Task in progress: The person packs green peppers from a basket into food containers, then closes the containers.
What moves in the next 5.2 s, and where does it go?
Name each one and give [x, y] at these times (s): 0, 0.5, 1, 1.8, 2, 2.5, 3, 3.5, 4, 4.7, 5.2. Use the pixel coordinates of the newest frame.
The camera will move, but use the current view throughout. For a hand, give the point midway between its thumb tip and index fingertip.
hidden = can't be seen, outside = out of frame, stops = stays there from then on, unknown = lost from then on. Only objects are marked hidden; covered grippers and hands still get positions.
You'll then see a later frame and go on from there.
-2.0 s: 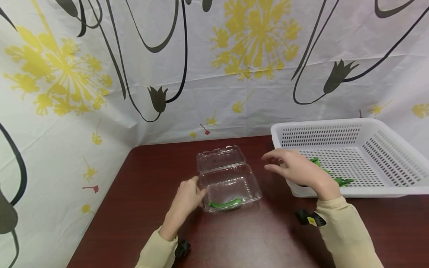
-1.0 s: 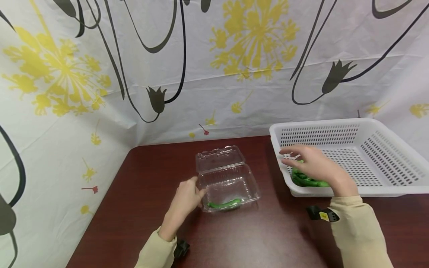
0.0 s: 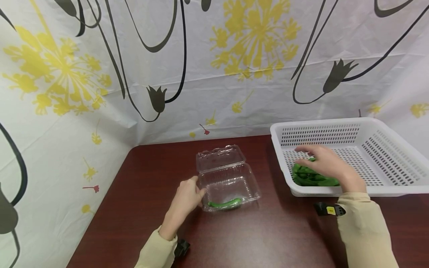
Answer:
short green pepper: hidden hidden hidden hidden hidden [310, 165] [308, 160] [306, 155] [302, 152] [295, 151] [284, 153]
right hand: [299, 156] [300, 159] [300, 165] [307, 171] [309, 174] [305, 166] [303, 158] [302, 154] [299, 152] [292, 151] [282, 155]

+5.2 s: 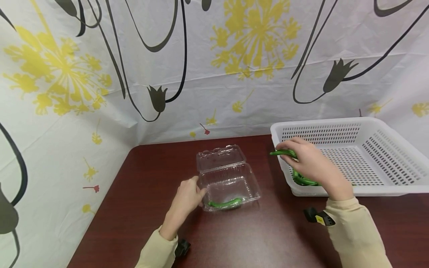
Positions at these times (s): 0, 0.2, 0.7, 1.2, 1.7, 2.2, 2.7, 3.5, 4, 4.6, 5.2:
short green pepper: [285, 153] [280, 154] [271, 156] [259, 161] [249, 166] [241, 172] [238, 178] [233, 188] [232, 194] stops
right hand: [283, 154] [278, 156] [268, 157] [257, 163] [249, 166] [243, 170] [239, 179] [238, 189] [237, 193] stops

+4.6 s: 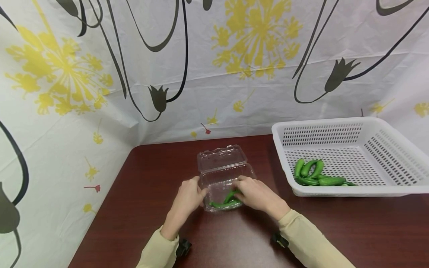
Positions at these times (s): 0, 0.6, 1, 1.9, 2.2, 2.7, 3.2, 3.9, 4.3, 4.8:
right hand: [238, 194] [240, 194] [236, 191] [239, 195] [241, 196] [243, 197] [241, 190] [250, 176] [258, 168] [266, 163]

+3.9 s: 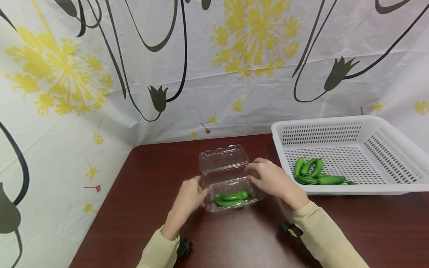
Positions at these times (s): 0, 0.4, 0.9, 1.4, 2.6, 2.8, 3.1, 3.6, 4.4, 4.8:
right hand: [250, 175] [258, 168] [265, 162] [273, 159] [284, 156] [286, 155] [290, 155] [294, 158] [300, 161] [300, 165]

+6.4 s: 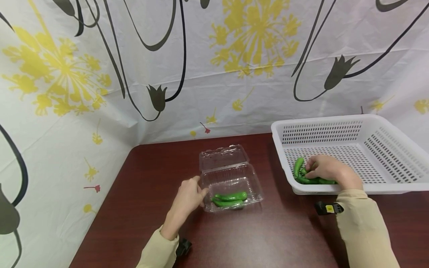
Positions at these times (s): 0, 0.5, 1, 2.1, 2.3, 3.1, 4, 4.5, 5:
long curved green pepper: hidden hidden hidden [310, 168] [309, 166] [307, 162] [303, 160] [300, 157] [297, 155]

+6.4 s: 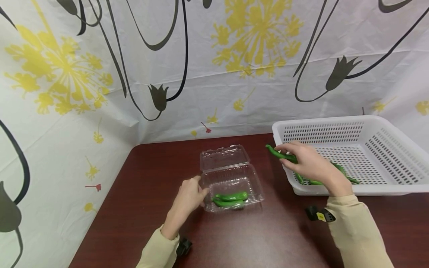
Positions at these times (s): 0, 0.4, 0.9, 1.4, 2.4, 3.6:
long curved green pepper: [281, 155] [275, 156] [267, 157] [263, 160] [248, 167] [239, 179]
right hand: [282, 156] [276, 159] [268, 161] [265, 162] [254, 169] [247, 182]

